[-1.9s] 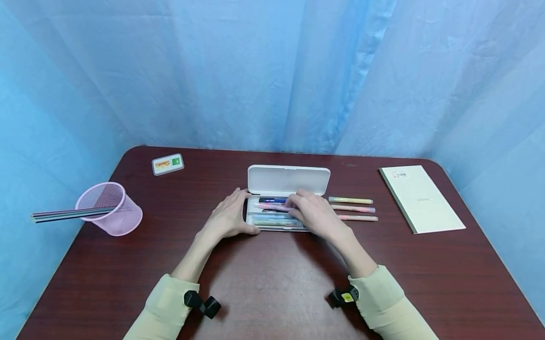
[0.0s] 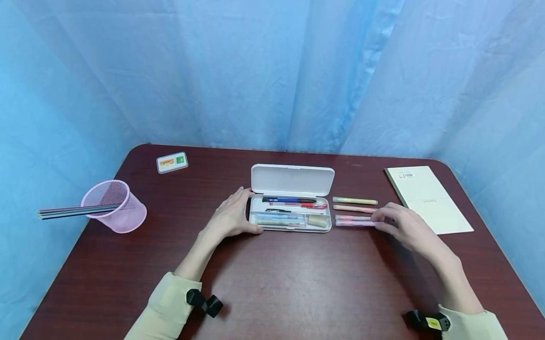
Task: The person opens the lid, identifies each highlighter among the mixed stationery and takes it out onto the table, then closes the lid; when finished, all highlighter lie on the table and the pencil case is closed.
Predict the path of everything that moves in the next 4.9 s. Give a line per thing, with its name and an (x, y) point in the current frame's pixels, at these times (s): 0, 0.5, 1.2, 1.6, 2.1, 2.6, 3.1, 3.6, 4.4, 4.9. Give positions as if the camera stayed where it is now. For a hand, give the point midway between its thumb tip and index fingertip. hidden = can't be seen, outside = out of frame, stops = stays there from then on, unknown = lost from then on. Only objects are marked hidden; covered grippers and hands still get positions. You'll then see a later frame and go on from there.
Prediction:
right hand: (376, 224) (376, 225) (376, 227) (376, 226) (373, 225) (324, 210) (292, 217) (293, 223) stops

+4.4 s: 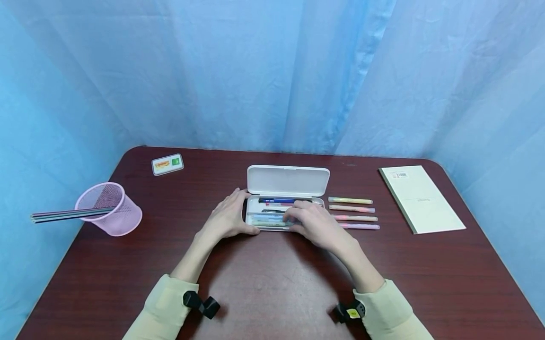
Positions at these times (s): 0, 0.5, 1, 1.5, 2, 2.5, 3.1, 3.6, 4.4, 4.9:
pale green highlighter: (275, 221) (276, 221) (319, 222) (351, 229) (353, 234) stops
right hand: (291, 224) (293, 222) (336, 223) (367, 230) (369, 232) (369, 233) (369, 232) (370, 232) (323, 221) (285, 218)

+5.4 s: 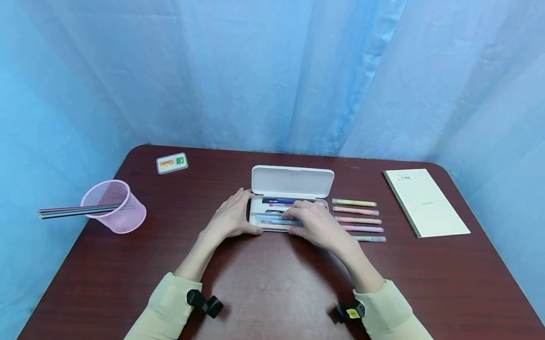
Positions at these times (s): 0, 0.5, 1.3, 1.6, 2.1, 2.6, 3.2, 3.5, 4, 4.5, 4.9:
blue highlighter: (277, 217) (277, 217) (277, 216) (279, 217) (317, 218) (354, 235) (360, 248) stops
right hand: (289, 222) (289, 223) (290, 224) (294, 222) (329, 220) (367, 234) (373, 247) stops

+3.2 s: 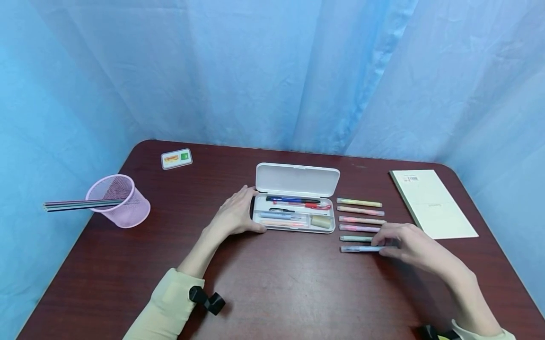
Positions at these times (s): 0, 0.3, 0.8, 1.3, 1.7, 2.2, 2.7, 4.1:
right hand: (378, 248) (378, 249) (379, 249) (377, 249) (378, 249) (379, 248) (376, 244) (295, 220)

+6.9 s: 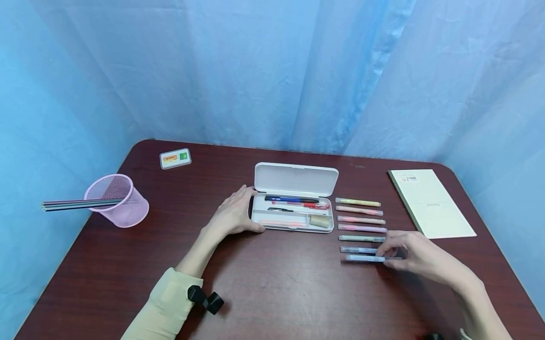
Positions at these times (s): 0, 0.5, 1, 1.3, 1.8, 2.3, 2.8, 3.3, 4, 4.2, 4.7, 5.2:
light blue highlighter: (368, 259) (366, 259) (364, 259) (364, 260) (364, 259) (379, 262) stops
right hand: (383, 260) (380, 260) (379, 260) (379, 260) (380, 260) (370, 245) (308, 224) (290, 225) (292, 225) (292, 225) (291, 223) (302, 222)

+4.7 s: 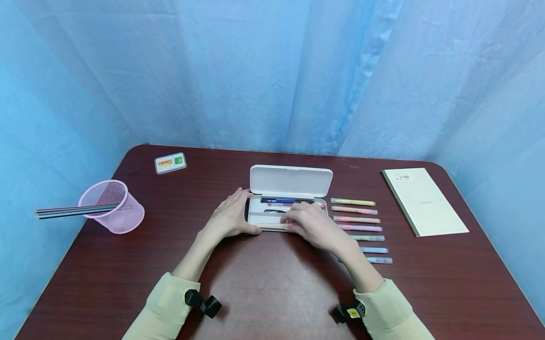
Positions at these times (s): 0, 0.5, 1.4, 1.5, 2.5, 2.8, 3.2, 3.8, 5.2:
pale peach highlighter: (278, 225) (288, 224) (358, 249) (360, 253) (365, 266) stops
right hand: (287, 224) (298, 223) (367, 250) (371, 255) (377, 266) (377, 266) (378, 267) (367, 241) unknown

